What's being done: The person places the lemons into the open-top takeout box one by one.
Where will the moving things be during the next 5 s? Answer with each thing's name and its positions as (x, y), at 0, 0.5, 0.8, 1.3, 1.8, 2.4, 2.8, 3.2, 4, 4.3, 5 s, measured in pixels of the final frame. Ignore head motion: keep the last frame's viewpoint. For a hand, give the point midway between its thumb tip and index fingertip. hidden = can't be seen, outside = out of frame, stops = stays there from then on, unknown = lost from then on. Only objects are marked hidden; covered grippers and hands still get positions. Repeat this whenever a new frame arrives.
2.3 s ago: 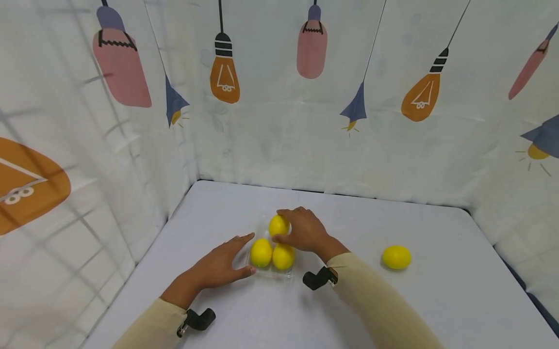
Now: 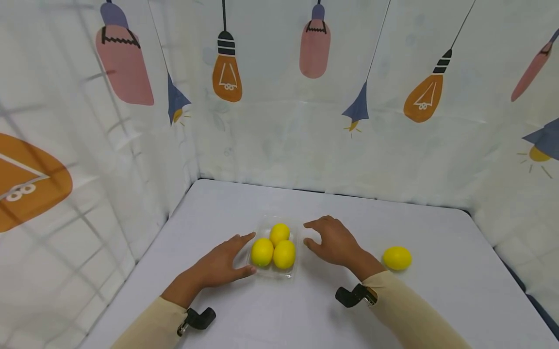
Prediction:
right hand: (296, 236) (318, 239) (330, 240) (349, 241) (368, 244) (384, 250) (391, 252) (394, 257) (390, 259) (386, 258) (378, 257)

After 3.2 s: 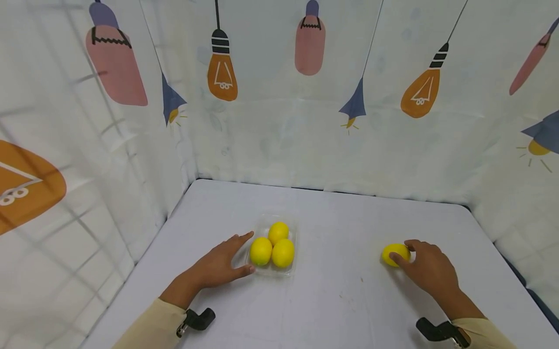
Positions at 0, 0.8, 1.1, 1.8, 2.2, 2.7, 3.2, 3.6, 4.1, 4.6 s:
yellow lemon: (396, 255) (393, 254) (391, 254) (386, 251) (371, 244) (352, 235) (334, 228) (323, 226) (311, 224) (301, 223)
right hand: (393, 254) (388, 257) (384, 256) (377, 254) (363, 245) (343, 235) (326, 230) (314, 228) (300, 226) (289, 225)

